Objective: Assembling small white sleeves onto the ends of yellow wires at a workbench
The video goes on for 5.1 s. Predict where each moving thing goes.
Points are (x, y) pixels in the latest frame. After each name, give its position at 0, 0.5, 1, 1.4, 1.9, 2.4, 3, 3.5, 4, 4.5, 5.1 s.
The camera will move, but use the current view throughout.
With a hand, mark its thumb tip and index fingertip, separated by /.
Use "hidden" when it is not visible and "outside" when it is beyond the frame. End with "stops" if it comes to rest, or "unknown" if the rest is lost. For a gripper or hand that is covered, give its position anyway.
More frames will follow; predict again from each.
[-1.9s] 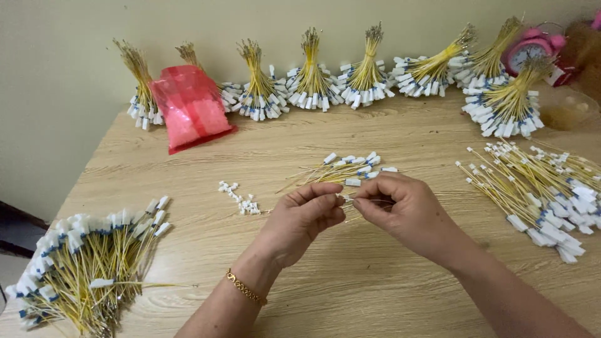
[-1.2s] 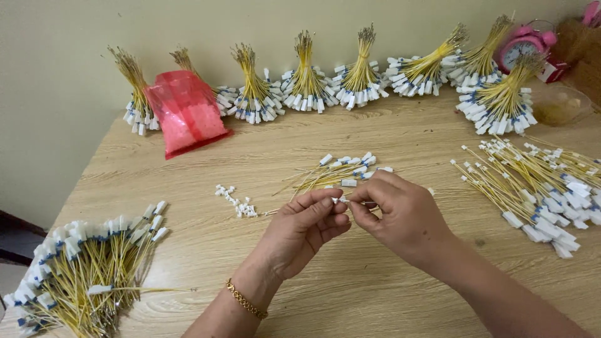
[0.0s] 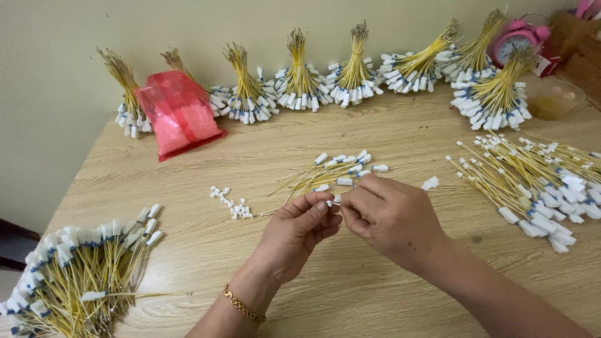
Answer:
yellow wire pair with white and blue connector: (381, 195) (382, 194) (380, 196) (374, 198) (381, 198) (383, 196) (385, 208) (399, 206) (495, 191) hidden hidden
small white plastic sleeve: (330, 203) (330, 203) (332, 204) (324, 199) (330, 203) (330, 203) (337, 204) (355, 200) (447, 175) hidden hidden
left hand: (324, 208)/(329, 199) (323, 205)/(330, 198) (327, 207)/(332, 201) (318, 202)/(324, 195) (322, 206)/(327, 199) (323, 207)/(329, 198) (330, 207)/(334, 201) (349, 200)/(355, 195) (328, 171)/(328, 167) (325, 165)/(319, 164) (354, 201)/(344, 160)
right hand: (351, 198)/(353, 209) (347, 197)/(351, 206) (344, 201)/(345, 207) (343, 219)/(334, 210) (350, 202)/(351, 205) (349, 201)/(352, 204) (349, 208)/(351, 207) (365, 203)/(372, 206) (464, 183)/(467, 177) (393, 179)/(393, 178) (361, 179)/(352, 172)

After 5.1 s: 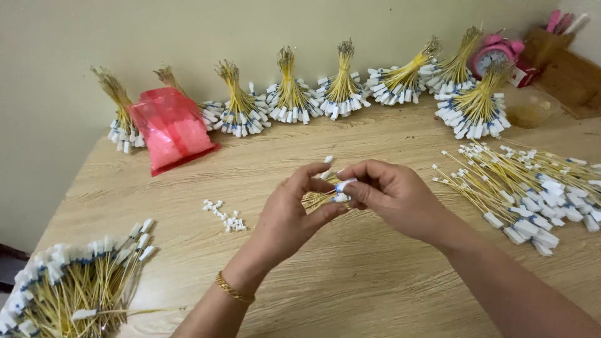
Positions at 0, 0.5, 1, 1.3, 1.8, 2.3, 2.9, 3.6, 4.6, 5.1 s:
yellow wire pair with white and blue connector: (321, 192) (332, 201) (345, 214) (357, 203) (356, 206) (354, 212) (354, 219) (365, 208) (363, 214) (363, 214)
small white plastic sleeve: hidden hidden hidden hidden hidden (289, 208) (319, 217) (317, 218) (314, 217) (317, 221)
left hand: (342, 209)/(332, 170) (292, 217)/(295, 218) (317, 222)/(317, 233) (301, 221)/(300, 226) (234, 210)/(238, 211) (289, 215)/(289, 207) (314, 221)/(318, 212) (312, 220)/(317, 211) (310, 218)/(314, 211) (313, 222)/(318, 214)
right hand: (349, 188)/(341, 181) (382, 194)/(371, 181) (325, 220)/(326, 228) (336, 205)/(340, 214) (334, 211)/(335, 216) (331, 218)/(328, 215) (335, 218)/(331, 223) (336, 213)/(335, 223) (335, 213)/(335, 221) (334, 218)/(335, 225)

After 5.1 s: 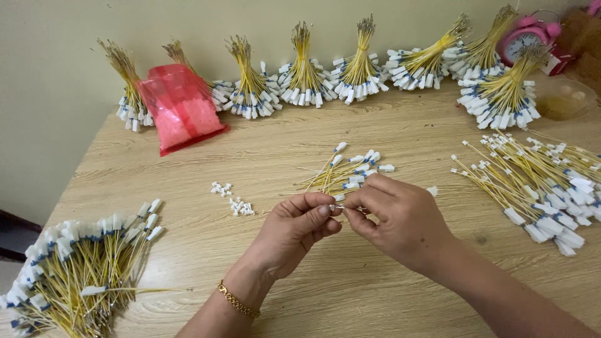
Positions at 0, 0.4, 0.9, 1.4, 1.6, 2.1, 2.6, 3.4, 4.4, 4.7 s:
yellow wire pair with white and blue connector: (381, 203) (382, 203) (371, 208) (373, 210) (372, 210) (381, 211) (428, 201) hidden hidden hidden
yellow wire pair with white and blue connector: hidden hidden hidden hidden hidden hidden hidden (329, 157) (337, 186) (356, 205)
small white plastic sleeve: (332, 207) (335, 209) (330, 203) (331, 205) (332, 205) (332, 208) (380, 192) hidden hidden hidden
left hand: (328, 208)/(332, 201) (330, 213)/(332, 204) (325, 206)/(326, 201) (325, 208)/(327, 200) (326, 210)/(329, 202) (328, 213)/(329, 204) (316, 183)/(316, 174) (349, 149)/(342, 148) (294, 199)/(300, 204) (320, 211)/(322, 224)
right hand: (351, 205)/(351, 212) (348, 206)/(351, 213) (345, 217)/(340, 208) (348, 211)/(352, 212) (351, 207)/(352, 208) (348, 206)/(351, 210) (384, 199)/(387, 191) (400, 172)/(403, 164) (390, 172)/(386, 160) (331, 211)/(327, 210)

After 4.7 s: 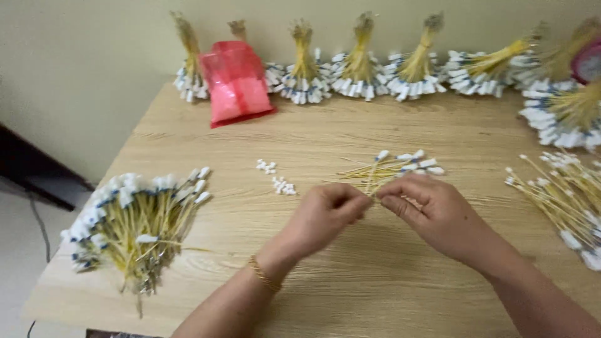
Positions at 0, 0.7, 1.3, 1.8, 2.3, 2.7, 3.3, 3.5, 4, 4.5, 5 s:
yellow wire pair with white and blue connector: (408, 199) (413, 181) (414, 190) (422, 195) (436, 187) (436, 187) (432, 190) (430, 194) (441, 189) (445, 189) (449, 191)
small white plastic sleeve: hidden hidden (318, 178) (372, 185) (378, 190) (378, 191) (383, 190) (383, 186) (384, 190) stops
left hand: (369, 199)/(368, 213) (336, 197)/(329, 183) (318, 180)/(319, 175) (365, 179)/(373, 186) (370, 185)/(376, 194) (370, 187)/(377, 193) (376, 188)/(374, 203) (377, 183)/(378, 193) (375, 185)/(378, 197) (375, 188)/(376, 201) (378, 191)/(379, 200)
right hand: (383, 200)/(376, 199) (388, 182)/(388, 187) (387, 191)/(383, 188) (397, 186)/(397, 193) (401, 186)/(402, 190) (399, 185)/(402, 193) (397, 188)/(399, 192) (396, 193)/(395, 190) (409, 194)/(409, 193) (407, 191)/(410, 198) (407, 192)/(412, 197)

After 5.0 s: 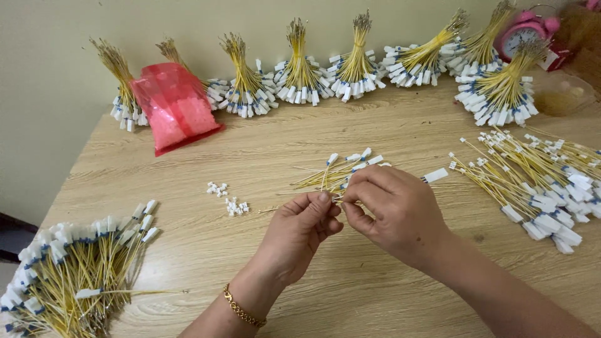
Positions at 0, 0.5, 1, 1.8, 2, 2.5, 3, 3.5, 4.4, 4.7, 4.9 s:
yellow wire pair with white and blue connector: (388, 189) (397, 191) (499, 182) hidden hidden hidden hidden hidden hidden hidden hidden
yellow wire pair with white and blue connector: hidden hidden hidden (348, 189) (331, 192) (341, 181) (328, 196) (346, 196) (365, 185) (364, 190) (364, 191)
small white plastic sleeve: (334, 198) (344, 196) (446, 169) hidden hidden hidden hidden hidden hidden hidden hidden
left hand: (325, 197)/(329, 206) (336, 195)/(341, 204) (324, 159)/(318, 157) (368, 173)/(356, 162) (348, 182)/(354, 175) (302, 190)/(307, 191) (338, 200)/(342, 198) (313, 202)/(317, 200) (272, 197)/(266, 191) (250, 203)/(246, 207) (253, 201)/(251, 205)
right hand: (347, 197)/(351, 201) (354, 192)/(357, 197) (460, 173)/(463, 171) (359, 162)/(355, 160) (359, 172)/(354, 165) (396, 167)/(387, 159) (367, 183)/(360, 178) (348, 193)/(343, 179) (345, 189)/(345, 196) (341, 194)/(343, 200) (341, 195)/(341, 199)

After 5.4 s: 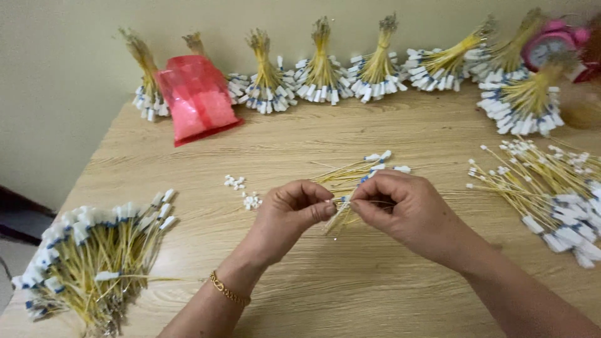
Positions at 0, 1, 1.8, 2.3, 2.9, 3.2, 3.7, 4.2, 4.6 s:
yellow wire pair with white and blue connector: (377, 202) (391, 212) (395, 208) (398, 197) (407, 195) (412, 194) (414, 208) (521, 192) (527, 191)
small white plastic sleeve: (333, 202) (348, 208) (350, 205) (347, 203) (351, 205) (353, 206) (365, 208) (468, 181) (476, 179)
left hand: (335, 208)/(330, 196) (339, 212)/(343, 204) (341, 208)/(344, 203) (336, 204)/(341, 201) (341, 211)/(343, 203) (343, 211)/(345, 205) (353, 214)/(354, 208) (362, 195)/(350, 191) (359, 185)/(356, 180)
right hand: (355, 205)/(356, 203) (367, 204)/(369, 212) (358, 209)/(360, 211) (360, 219)/(358, 210) (367, 202)/(373, 209) (368, 202)/(372, 209) (370, 209)/(373, 211) (480, 188)/(482, 184) (397, 182)/(392, 167)

